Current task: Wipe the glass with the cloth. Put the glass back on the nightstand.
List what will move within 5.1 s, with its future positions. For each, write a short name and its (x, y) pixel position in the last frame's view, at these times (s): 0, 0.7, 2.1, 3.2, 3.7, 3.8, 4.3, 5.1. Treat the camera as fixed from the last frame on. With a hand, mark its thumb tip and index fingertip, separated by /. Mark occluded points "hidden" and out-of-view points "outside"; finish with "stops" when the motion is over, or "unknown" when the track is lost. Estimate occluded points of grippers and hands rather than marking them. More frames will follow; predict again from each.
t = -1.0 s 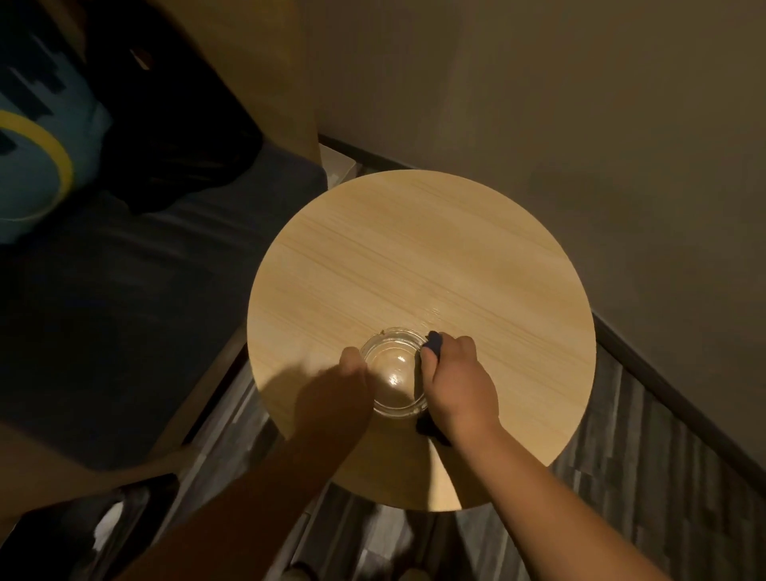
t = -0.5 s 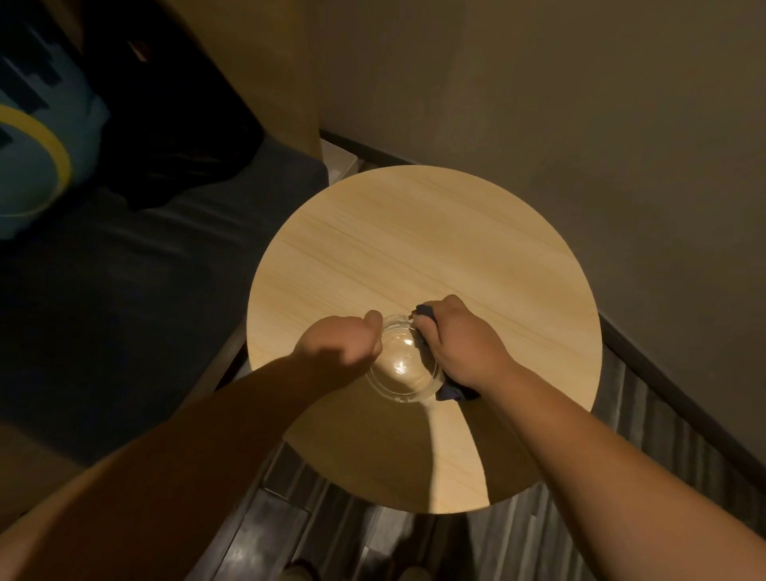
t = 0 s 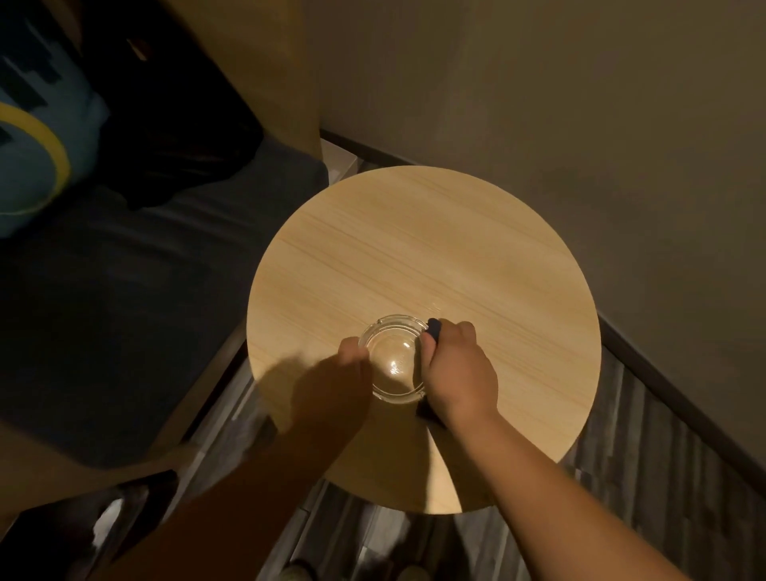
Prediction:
clear glass ashtray: (396, 358) (385, 358) (391, 360) (395, 363) (393, 363) (394, 362) (357, 360) hidden
dark blue cloth: (432, 369) (423, 363) (537, 373) (514, 380) stops
left hand: (365, 351)/(359, 360) (373, 320)/(365, 325) (364, 331)/(360, 326) (370, 405)/(350, 315) (383, 403)/(372, 313) (384, 404)/(374, 314) (352, 424)/(337, 302) unknown
right hand: (427, 332)/(434, 330) (406, 324)/(411, 320) (519, 352)/(520, 318) (393, 413)/(433, 355) (389, 407)/(429, 337) (389, 406)/(428, 338) (361, 411)/(410, 319) unknown

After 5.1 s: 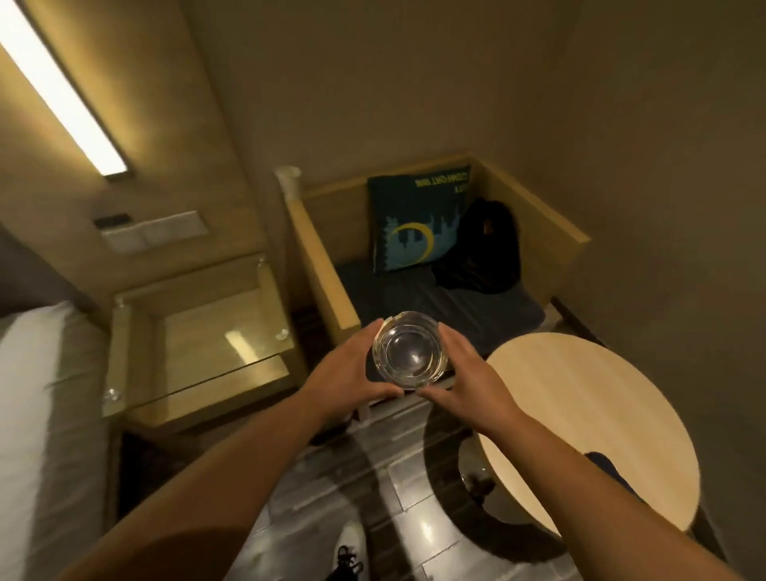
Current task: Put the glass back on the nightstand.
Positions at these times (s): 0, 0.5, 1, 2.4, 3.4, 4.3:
clear glass ashtray: (410, 350) (163, 387) (22, 374) (93, 280) (124, 294) (117, 291)
left hand: (409, 393)/(391, 316) (171, 432)/(131, 356) (30, 412)/outside (99, 294)/(74, 272) (126, 305)/(109, 287) (112, 308)/(96, 295)
right hand: (413, 390)/(433, 321) (184, 423)/(189, 340) (38, 411)/(56, 333) (109, 294)/(106, 261) (136, 307)/(136, 281) (136, 301)/(141, 274)

